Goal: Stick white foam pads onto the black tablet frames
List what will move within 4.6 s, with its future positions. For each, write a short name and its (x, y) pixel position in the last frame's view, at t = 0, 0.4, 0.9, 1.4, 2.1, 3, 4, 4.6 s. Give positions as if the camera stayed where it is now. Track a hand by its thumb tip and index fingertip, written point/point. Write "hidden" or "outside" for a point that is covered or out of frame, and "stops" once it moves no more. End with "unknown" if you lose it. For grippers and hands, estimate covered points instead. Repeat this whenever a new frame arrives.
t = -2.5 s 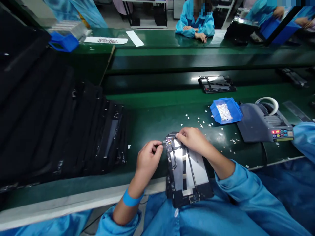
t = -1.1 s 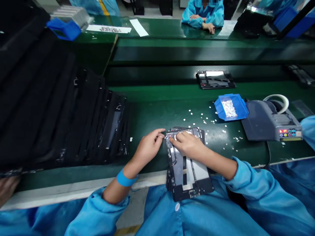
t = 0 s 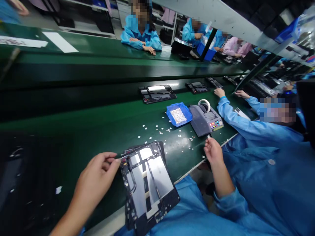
black tablet frame: (147, 182) (150, 192) (152, 188) stops
small piece of tape: (209, 137) (147, 162) (126, 162) hidden hidden hidden hidden hidden
left hand: (122, 159)/(119, 157) (144, 160)/(143, 161) (121, 167)/(123, 170) (121, 168)/(123, 172) (126, 159)/(127, 163) (125, 159)/(127, 163) (125, 160)/(122, 159) (127, 162)/(123, 157)
right hand: (206, 136)/(207, 139) (149, 161)/(147, 164) (141, 157)/(133, 157) (138, 159)/(132, 158) (141, 156)/(131, 157) (141, 156)/(131, 157) (141, 157)/(131, 157) (139, 158)/(130, 159)

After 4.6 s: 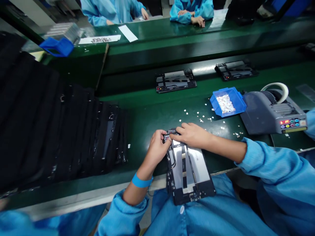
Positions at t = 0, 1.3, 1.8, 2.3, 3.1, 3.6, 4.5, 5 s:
black tablet frame: (189, 167) (113, 146) outside outside hidden hidden hidden hidden
black tablet frame: hidden (184, 161) (184, 161) (184, 161) (191, 161) stops
right hand: (179, 138)/(172, 136) (57, 126)/(87, 70) unknown

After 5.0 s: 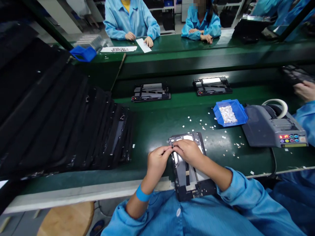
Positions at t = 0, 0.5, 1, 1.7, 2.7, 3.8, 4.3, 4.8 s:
black tablet frame: (191, 167) (192, 167) (192, 168) (192, 167) (191, 167) (191, 167) (191, 166) (185, 165)
left hand: (171, 148)/(173, 148) (173, 147)/(174, 145) (173, 147)/(175, 145) (173, 146)/(172, 147) (164, 148)/(166, 146) (166, 148)/(172, 143) (172, 139)/(172, 138) (173, 136)/(171, 136)
right hand: (174, 147)/(172, 146) (179, 144)/(178, 145) (187, 140)/(186, 143) (176, 146)/(176, 147) (179, 140)/(179, 143) (180, 148)/(173, 146) (180, 148)/(173, 146) (293, 146)/(284, 150)

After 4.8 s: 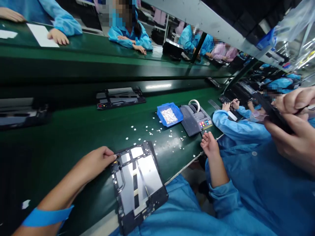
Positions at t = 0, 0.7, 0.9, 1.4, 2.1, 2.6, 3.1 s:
small piece of tape: (202, 134) (125, 168) (111, 175) hidden hidden hidden hidden
left hand: (116, 157)/(112, 158) (122, 170)/(122, 164) (103, 171)/(104, 175) (110, 174)/(114, 175) (113, 161)/(114, 166) (112, 160)/(113, 165) (112, 162)/(108, 160)
right hand: (208, 130)/(206, 134) (125, 166)/(125, 169) (119, 170)/(115, 171) (126, 160)/(118, 160) stops

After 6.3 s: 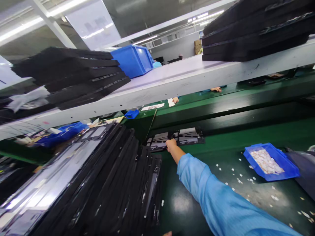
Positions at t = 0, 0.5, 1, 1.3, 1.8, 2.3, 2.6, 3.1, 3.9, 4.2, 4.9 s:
black tablet frame: hidden (193, 126) (182, 132) (186, 135) (216, 197) outside outside outside outside outside outside
black tablet frame: (190, 136) (190, 136) (183, 140) (189, 143) hidden hidden hidden hidden hidden hidden hidden

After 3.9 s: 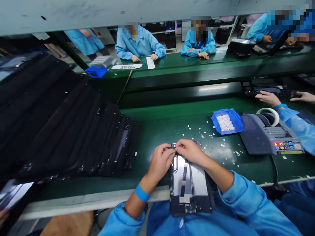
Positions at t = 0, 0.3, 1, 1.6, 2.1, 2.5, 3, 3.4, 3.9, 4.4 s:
left hand: (172, 155)/(174, 151) (173, 154)/(175, 154) (174, 155)/(174, 156) (172, 152)/(170, 154) (172, 155)/(174, 156) (172, 153)/(172, 153) (177, 151)/(181, 143) (172, 148)/(171, 146) (175, 150)/(173, 148) (164, 149)/(165, 146)
right hand: (175, 149)/(174, 150) (176, 151)/(174, 151) (199, 138)/(197, 140) (175, 152)/(175, 154) (179, 152)/(177, 155) (224, 124)/(223, 127) (186, 139)/(182, 138) (180, 151)/(177, 151) (181, 151)/(180, 154) (186, 142)/(185, 144)

